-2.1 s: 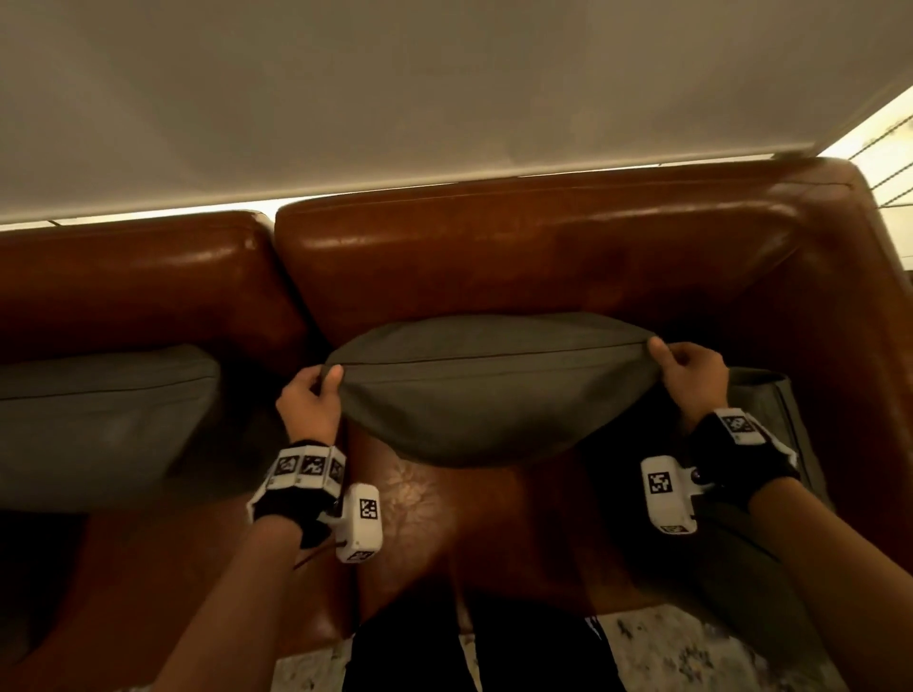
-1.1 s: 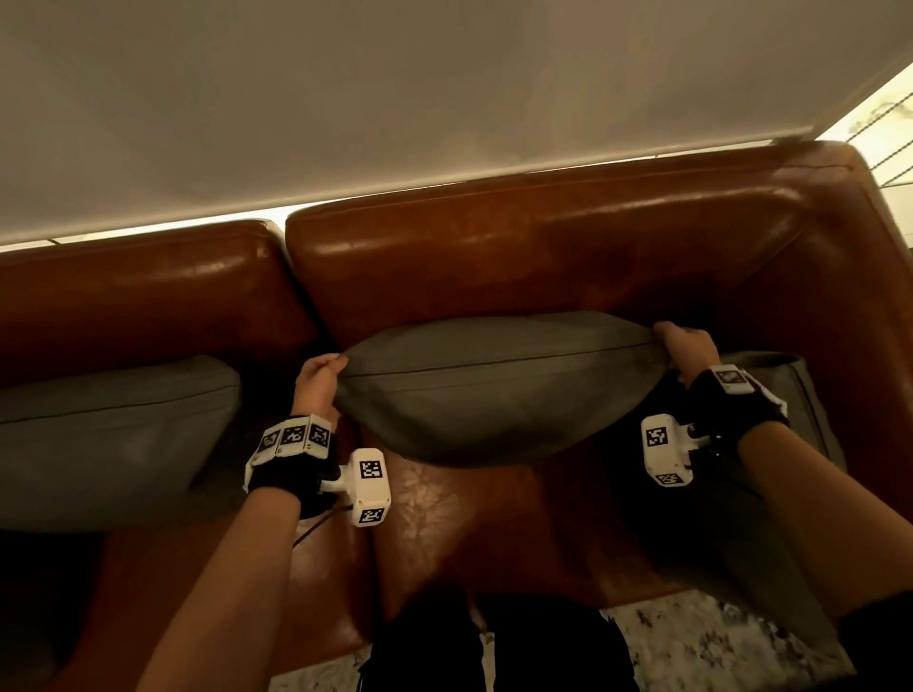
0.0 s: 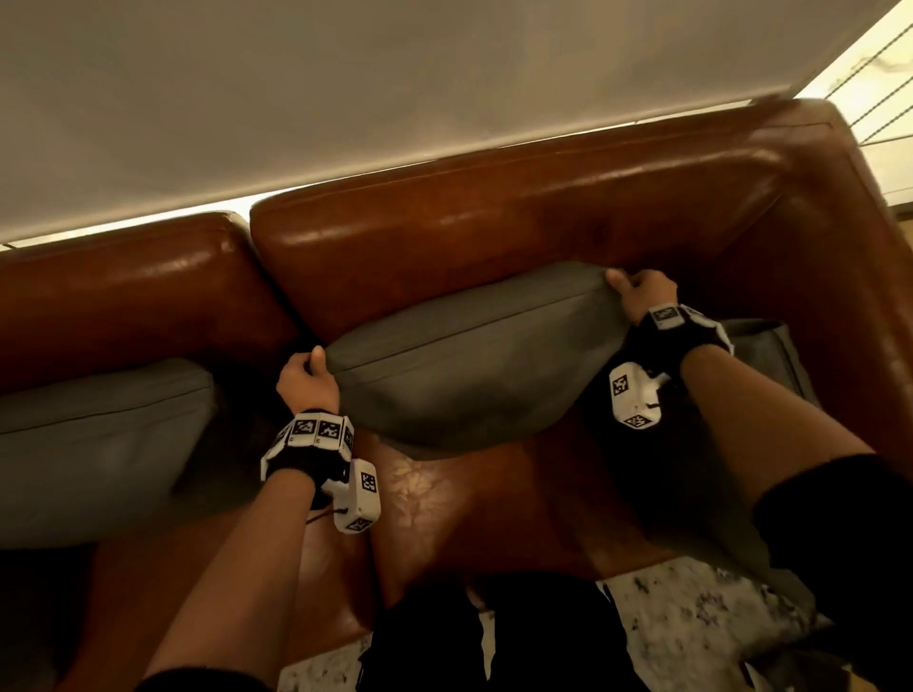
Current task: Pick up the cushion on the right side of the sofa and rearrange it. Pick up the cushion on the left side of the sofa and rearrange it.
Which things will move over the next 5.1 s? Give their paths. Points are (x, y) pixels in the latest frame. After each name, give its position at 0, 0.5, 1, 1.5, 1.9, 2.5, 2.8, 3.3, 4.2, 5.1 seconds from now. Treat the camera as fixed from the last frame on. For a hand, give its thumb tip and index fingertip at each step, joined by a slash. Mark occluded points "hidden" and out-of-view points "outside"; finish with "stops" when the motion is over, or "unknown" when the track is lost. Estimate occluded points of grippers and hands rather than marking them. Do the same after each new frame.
gray cushion: (474, 360) (504, 365) stops
gray cushion: (706, 449) (706, 449) (706, 449) (724, 444) (735, 449) (764, 465) (909, 502) (828, 501) (792, 500) (826, 521)
left hand: (313, 345)/(311, 354) (358, 476)/(368, 486) (722, 324)/(721, 325) (698, 355)/(683, 342) (725, 329)/(728, 341) (755, 295)/(706, 319) (904, 304)/(890, 305) (782, 391)/(753, 379) (796, 373)/(760, 345) (818, 360)/(769, 354)
right hand: (612, 267)/(628, 285) (760, 340)/(767, 336) (864, 573)/(837, 570) (794, 546)/(787, 530) (801, 553)/(801, 542) (909, 613)/(855, 604) outside (856, 474)/(848, 457) (903, 630)/(877, 619) outside

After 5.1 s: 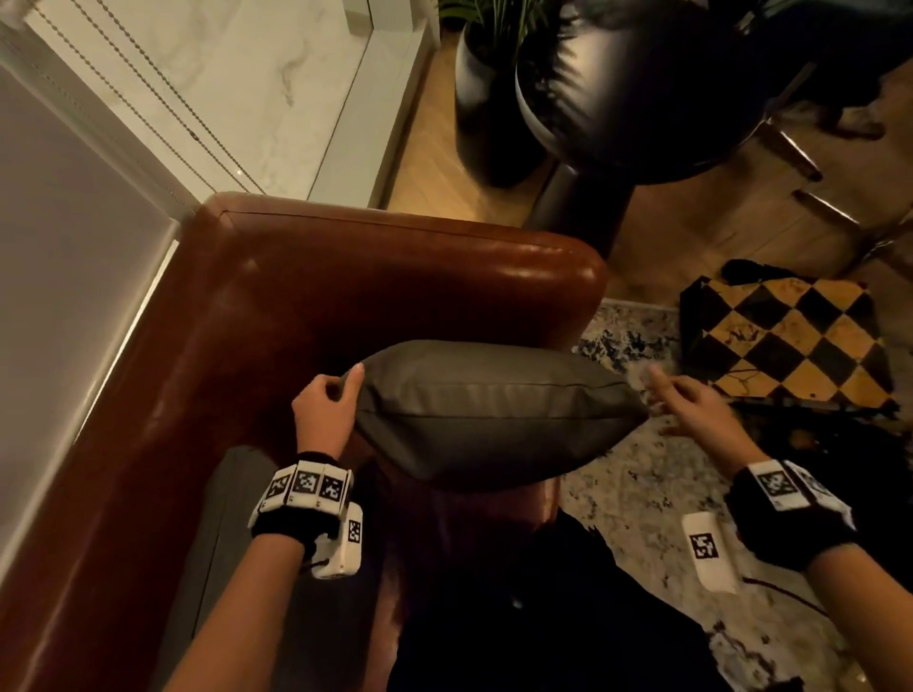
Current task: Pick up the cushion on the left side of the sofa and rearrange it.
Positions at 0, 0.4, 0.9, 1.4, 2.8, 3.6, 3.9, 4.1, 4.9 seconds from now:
gray cushion: (494, 411) (485, 413) (462, 425) (557, 439) (487, 427) (473, 412) (480, 406) (458, 408) (465, 393)
left hand: (356, 364)/(348, 383) (348, 369)/(334, 384) (297, 385)/(298, 388) (441, 372)/(443, 381) (371, 428)/(369, 421) (336, 394)/(335, 408) (335, 382)/(345, 385) (337, 366)/(350, 384) (411, 477)/(414, 430)
right hand: (651, 369)/(642, 390) (611, 373)/(630, 383) (609, 378)/(606, 397) (456, 422)/(469, 360) (615, 397)/(614, 401) (601, 377)/(611, 374) (619, 372)/(619, 381) (552, 379)/(558, 396) (337, 346)/(337, 349)

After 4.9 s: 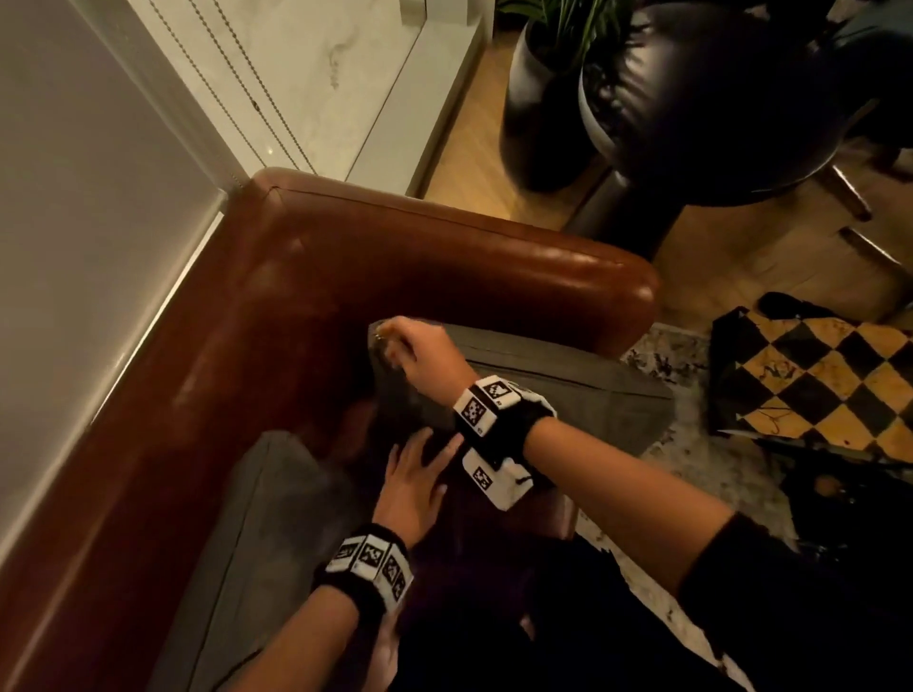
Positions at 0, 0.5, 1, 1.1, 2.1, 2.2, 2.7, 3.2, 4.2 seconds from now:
gray cushion: (514, 407) (495, 365) (502, 369) (500, 375) (486, 414) (484, 408) (484, 402) (498, 397) (485, 403)
left hand: (444, 487)/(452, 439) (464, 403)/(436, 325) (505, 366)/(501, 281) (510, 362)/(514, 298) (350, 333)/(331, 349) (361, 321)/(358, 343) (337, 319)/(330, 333) (362, 304)/(358, 330) (352, 308)/(355, 343)
right hand: (389, 343)/(387, 346) (555, 462)/(520, 453) (571, 450)/(512, 436) (562, 465)/(508, 450) (642, 385)/(624, 431) (613, 386)/(597, 413) (648, 363)/(632, 393) (649, 356)/(644, 388) (628, 358)/(615, 398)

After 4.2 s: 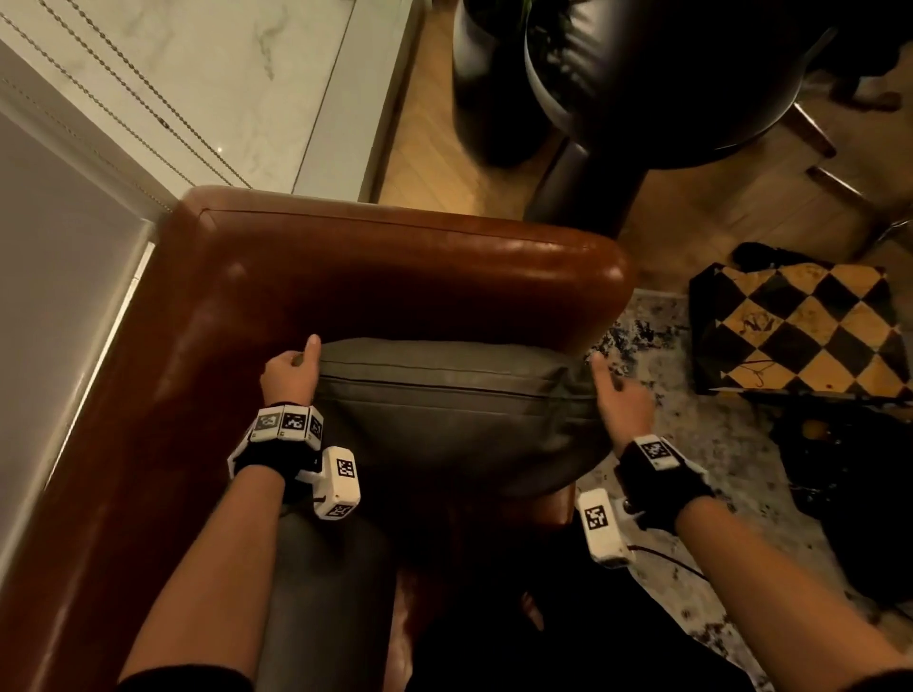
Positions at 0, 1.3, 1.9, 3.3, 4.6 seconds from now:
left hand: (306, 335)/(316, 370) (312, 346)/(318, 369) (290, 342)/(281, 344) (282, 368)/(300, 385) (286, 347)/(279, 355)
right hand: (603, 351)/(594, 392) (622, 385)/(627, 423) (614, 384)/(598, 398) (608, 403)/(598, 416) (589, 378)/(595, 392)

